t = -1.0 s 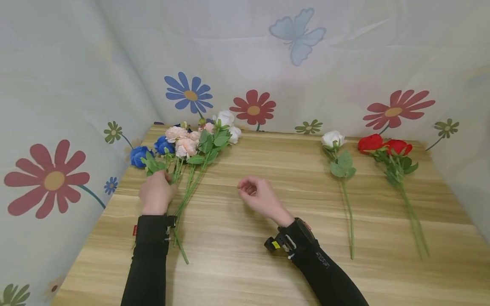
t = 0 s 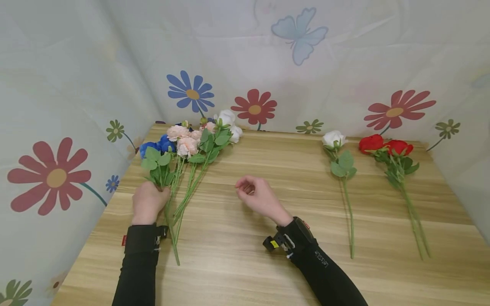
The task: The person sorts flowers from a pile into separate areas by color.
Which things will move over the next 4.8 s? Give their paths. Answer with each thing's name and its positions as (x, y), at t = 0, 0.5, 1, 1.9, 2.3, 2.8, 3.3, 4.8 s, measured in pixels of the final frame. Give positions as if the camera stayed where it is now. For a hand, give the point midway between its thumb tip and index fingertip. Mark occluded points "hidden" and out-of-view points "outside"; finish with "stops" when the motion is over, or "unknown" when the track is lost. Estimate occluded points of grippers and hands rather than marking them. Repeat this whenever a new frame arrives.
blue rose: (162, 178) (156, 170) (195, 156) (236, 157) (240, 157) (247, 160) (270, 164) (286, 172)
left hand: (169, 193) (170, 182) (204, 163) (244, 167) (248, 168) (249, 167) (245, 167) (246, 171)
right hand: (241, 189) (241, 189) (247, 188) (247, 195) (246, 195) (251, 193) (272, 191) (288, 194)

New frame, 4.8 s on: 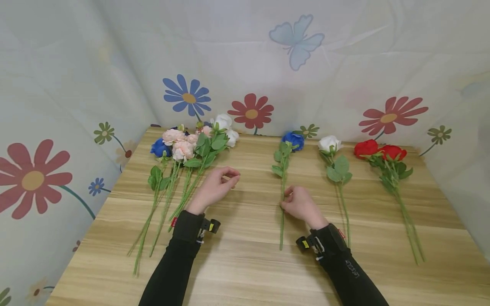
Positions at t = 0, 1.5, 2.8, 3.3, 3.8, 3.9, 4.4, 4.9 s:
pink flower sprig: (175, 174) (175, 174) (175, 174) (175, 174) (176, 175) (176, 174) (176, 172) (181, 164)
left hand: (243, 175) (226, 168) (172, 206) (171, 209) (174, 206) (175, 205) (183, 197) (190, 189)
right hand: (285, 199) (273, 182) (218, 194) (217, 194) (218, 194) (218, 194) (219, 193) (223, 191)

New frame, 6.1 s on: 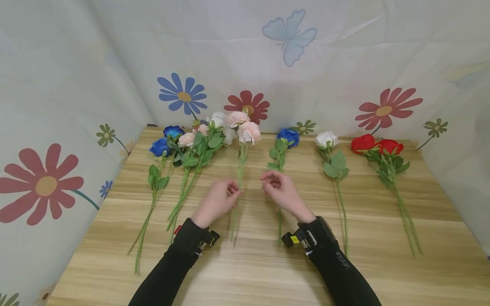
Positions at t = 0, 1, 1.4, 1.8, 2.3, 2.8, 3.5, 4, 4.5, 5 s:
pink flower sprig: (241, 168) (238, 175) (229, 173) (236, 175) stops
white rose: (201, 158) (201, 158) (201, 158) (201, 158) (201, 158) (201, 158) (201, 158) (198, 159) (192, 160) (184, 158)
left hand: (245, 192) (240, 196) (233, 193) (239, 198) (238, 199) (231, 191) (195, 195) (190, 204) (182, 205) (176, 205)
right hand: (266, 181) (266, 181) (267, 181) (267, 181) (267, 181) (263, 183) (242, 179) (234, 184) stops

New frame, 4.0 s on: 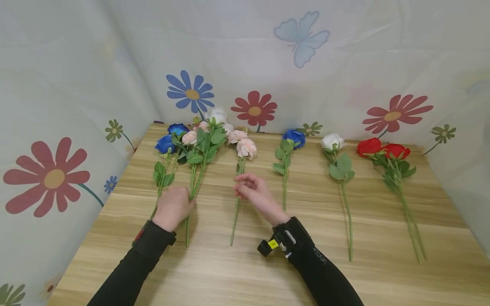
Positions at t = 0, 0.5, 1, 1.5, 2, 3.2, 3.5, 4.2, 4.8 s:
white rose: (204, 157) (199, 158) (191, 157) (193, 155) (196, 148) (266, 139) (271, 141) (282, 148) (289, 155)
left hand: (195, 202) (188, 202) (181, 203) (188, 198) (198, 195) (263, 196) (267, 200) (270, 205) (268, 191)
right hand: (240, 183) (240, 185) (241, 185) (243, 186) (247, 186) (275, 169) (276, 166) (277, 167) (287, 171)

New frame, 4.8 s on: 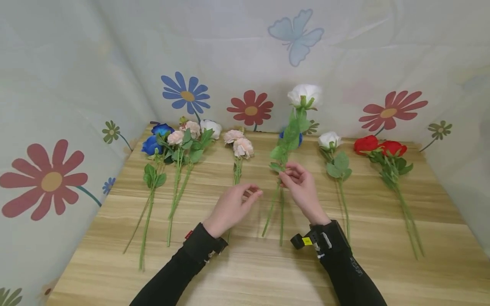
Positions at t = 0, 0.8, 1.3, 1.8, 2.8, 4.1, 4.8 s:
white rose: (286, 154) (326, 165) (343, 176) (344, 177) (339, 176) stops
left hand: (265, 190) (254, 184) (252, 185) (253, 187) (247, 181) (193, 182) (187, 192)
right hand: (284, 170) (328, 183) (348, 192) (344, 199) (340, 174) (284, 175) (265, 173)

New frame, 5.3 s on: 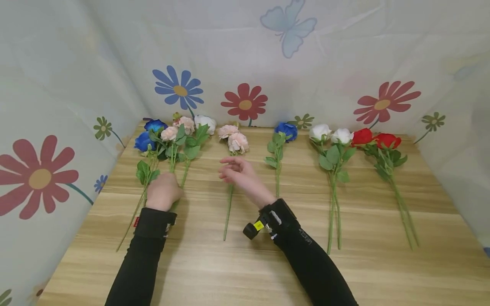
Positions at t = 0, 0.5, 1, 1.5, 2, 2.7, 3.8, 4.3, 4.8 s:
white rose: (190, 156) (192, 157) (195, 154) (199, 142) (221, 134) (265, 141) (278, 154) (313, 156) (340, 163)
left hand: (181, 190) (186, 191) (194, 186) (202, 181) (226, 180) (263, 191) (262, 184) (275, 181) (281, 183)
right hand: (226, 165) (217, 169) (226, 170) (237, 165) (250, 164) (267, 165) (277, 169) (309, 170) (340, 176)

